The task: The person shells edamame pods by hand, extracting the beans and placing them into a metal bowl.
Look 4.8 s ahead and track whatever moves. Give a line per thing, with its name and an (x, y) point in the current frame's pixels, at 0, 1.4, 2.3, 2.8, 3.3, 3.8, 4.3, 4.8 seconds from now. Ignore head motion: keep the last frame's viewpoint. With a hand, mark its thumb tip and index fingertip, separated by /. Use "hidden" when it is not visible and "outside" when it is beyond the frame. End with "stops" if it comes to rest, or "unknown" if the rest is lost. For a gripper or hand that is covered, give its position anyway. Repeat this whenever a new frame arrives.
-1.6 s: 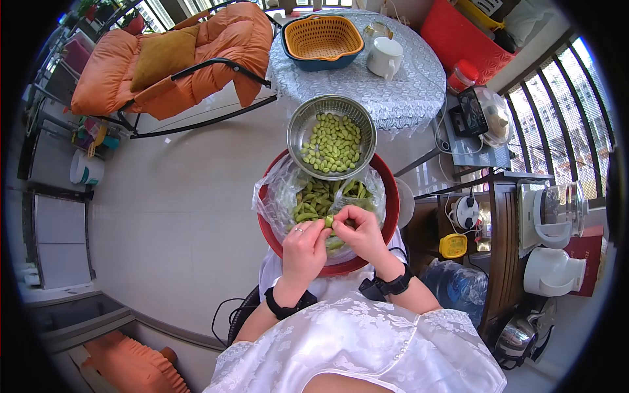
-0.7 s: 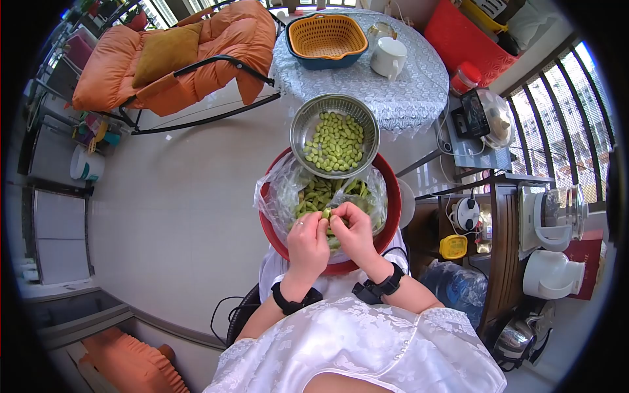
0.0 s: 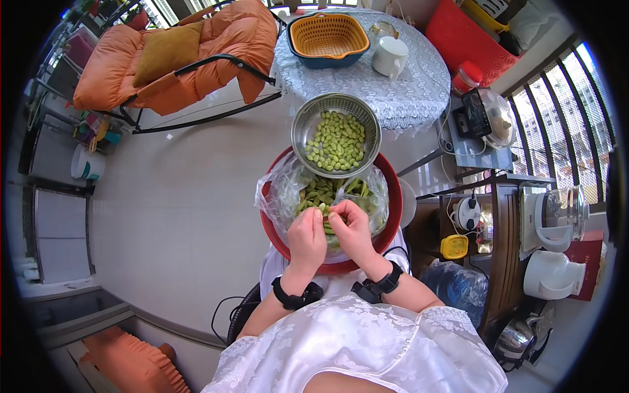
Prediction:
left hand: (316, 211)/(320, 213) (329, 222)/(327, 211) (321, 222)/(320, 221) (309, 213)/(313, 217) (313, 211)/(321, 214) (308, 211)/(319, 221) (308, 210)/(321, 217) (322, 218)/(325, 218)
right hand: (329, 214)/(331, 215) (336, 216)/(337, 210) (328, 218)/(328, 218) (320, 218)/(322, 217) (325, 219)/(325, 206) (326, 222)/(325, 214) (332, 213)/(329, 213) (348, 159)/(353, 141)

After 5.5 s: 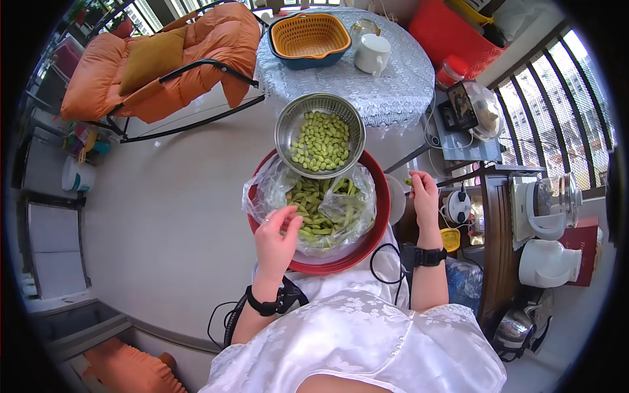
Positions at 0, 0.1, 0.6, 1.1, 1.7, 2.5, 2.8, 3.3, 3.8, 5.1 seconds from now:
green edamame pod: hidden hidden hidden hidden hidden (323, 220) (322, 220) (322, 220) (321, 218) (311, 213)
left hand: (299, 219)/(295, 209) (301, 220)/(297, 211) (306, 225)/(303, 216) (304, 230)/(308, 222) (313, 231)/(313, 220) (318, 230)/(316, 218) (319, 231)/(317, 221) (316, 230)/(316, 219) (315, 227)/(315, 218) (309, 219)/(308, 213)
right hand: (414, 174)/(409, 173) (414, 179)/(410, 177) (412, 179)/(410, 173) (325, 221)/(322, 214) (334, 215)/(332, 211) (328, 221)/(328, 219) (326, 223)/(330, 225) (324, 223)/(332, 225) (323, 221)/(330, 222) (317, 223)/(319, 220)

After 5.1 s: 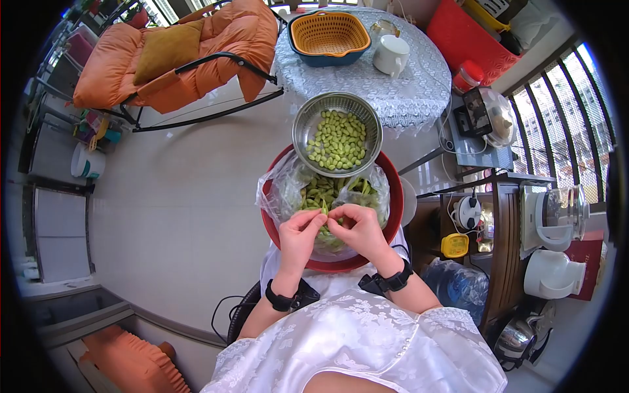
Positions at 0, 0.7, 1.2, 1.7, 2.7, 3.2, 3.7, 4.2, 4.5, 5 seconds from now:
left hand: (323, 217)/(322, 210) (328, 216)/(325, 209) (325, 214)/(326, 210) (330, 217)/(329, 209) (319, 216)/(327, 216) (317, 215)/(322, 215) (317, 213)/(322, 212) (312, 207)/(318, 216) stops
right hand: (331, 221)/(333, 218) (331, 218)/(337, 220) (336, 217)/(341, 218) (337, 218)/(340, 220) (332, 222)/(337, 219) (332, 220)/(331, 208) (348, 171)/(351, 157) (325, 218)/(328, 210) (325, 221)/(327, 214) (333, 200)/(335, 196)

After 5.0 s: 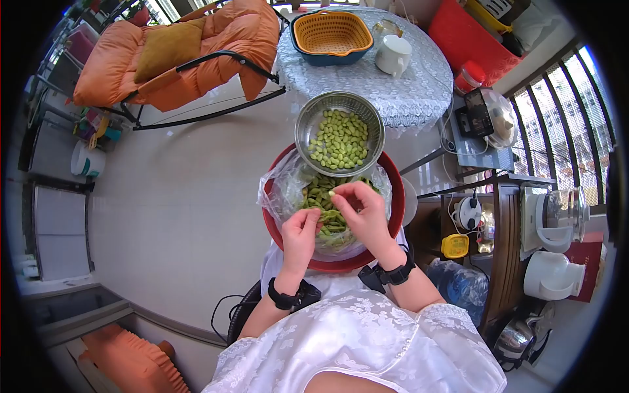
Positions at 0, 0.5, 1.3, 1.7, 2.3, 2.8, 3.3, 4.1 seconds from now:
green edamame pod: (320, 212) (332, 211) (417, 192) hidden hidden hidden hidden hidden
left hand: (314, 208)/(320, 214) (326, 216)/(326, 209) (318, 227)/(318, 216) (319, 226)/(316, 218) (335, 227)/(331, 217) (336, 229)/(332, 215) (338, 230)/(334, 219) (333, 228)/(331, 217)
right hand: (335, 200)/(337, 195) (337, 215)/(333, 195) (420, 199)/(422, 188) (404, 200)/(407, 189) (341, 221)/(341, 217) (341, 225)/(343, 223) stops

